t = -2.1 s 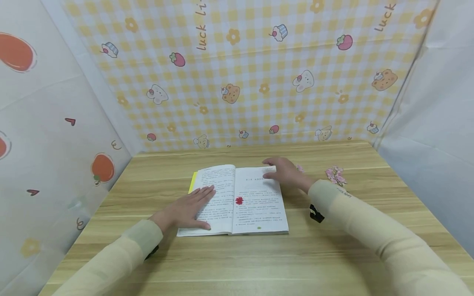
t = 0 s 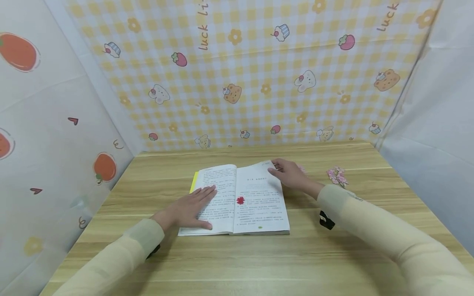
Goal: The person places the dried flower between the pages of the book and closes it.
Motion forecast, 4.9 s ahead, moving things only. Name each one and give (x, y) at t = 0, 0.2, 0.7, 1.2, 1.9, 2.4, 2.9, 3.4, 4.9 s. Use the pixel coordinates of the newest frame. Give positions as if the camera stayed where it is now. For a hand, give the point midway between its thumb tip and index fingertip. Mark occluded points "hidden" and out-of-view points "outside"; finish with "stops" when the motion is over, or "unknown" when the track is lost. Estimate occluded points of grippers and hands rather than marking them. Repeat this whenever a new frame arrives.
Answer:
right hand: (268, 166) (270, 166) (270, 168) (257, 181) (229, 207) (224, 210) (222, 214) (221, 217) (250, 201)

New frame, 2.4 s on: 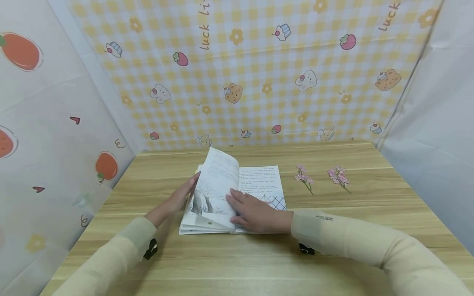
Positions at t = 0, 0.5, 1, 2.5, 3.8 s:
left hand: (193, 176) (191, 171) (213, 192) (217, 206) (217, 206)
right hand: (225, 210) (223, 214) (222, 216) (251, 201) (343, 181)

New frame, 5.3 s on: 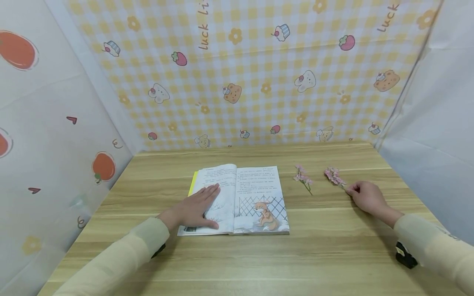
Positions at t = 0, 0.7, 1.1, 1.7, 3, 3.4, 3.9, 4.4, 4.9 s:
full pink flower sprig: (335, 178) (338, 174) (340, 170) (319, 164) (256, 180) (249, 184) (244, 189) stops
right hand: (349, 193) (349, 190) (348, 183) (324, 178) (261, 199) (252, 203) (248, 205) (248, 206) (257, 188)

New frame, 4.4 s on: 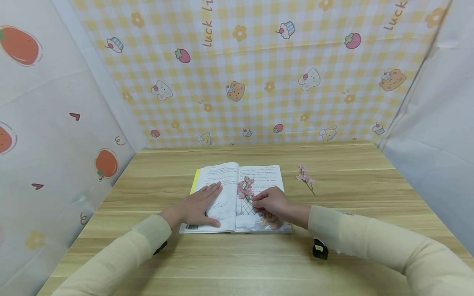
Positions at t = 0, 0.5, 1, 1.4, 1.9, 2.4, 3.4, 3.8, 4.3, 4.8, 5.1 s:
right hand: (250, 205) (260, 187) (269, 169) (269, 168) (268, 170) (268, 170) (279, 166) (266, 179) (246, 187) (230, 204) (226, 206)

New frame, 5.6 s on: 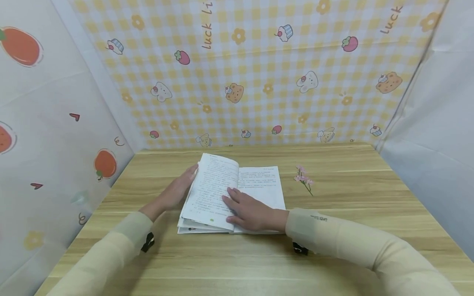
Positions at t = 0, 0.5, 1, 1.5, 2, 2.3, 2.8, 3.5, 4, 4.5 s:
left hand: (192, 171) (212, 195) (214, 202) stops
right hand: (221, 209) (220, 211) (220, 210) (235, 196) (272, 182) (292, 178) (309, 179) stops

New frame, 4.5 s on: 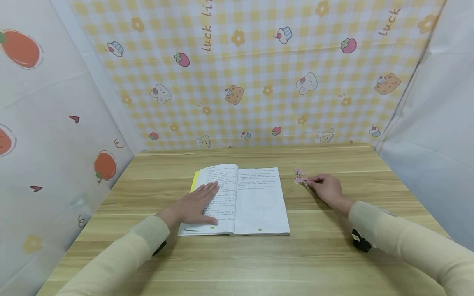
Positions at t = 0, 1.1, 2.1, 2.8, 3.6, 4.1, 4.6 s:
slender pink flower sprig: (301, 178) (308, 177) (271, 175) (249, 184) (243, 191) (245, 194) (246, 195)
right hand: (307, 182) (314, 179) (275, 177) (254, 187) (247, 195) (250, 196) (262, 187)

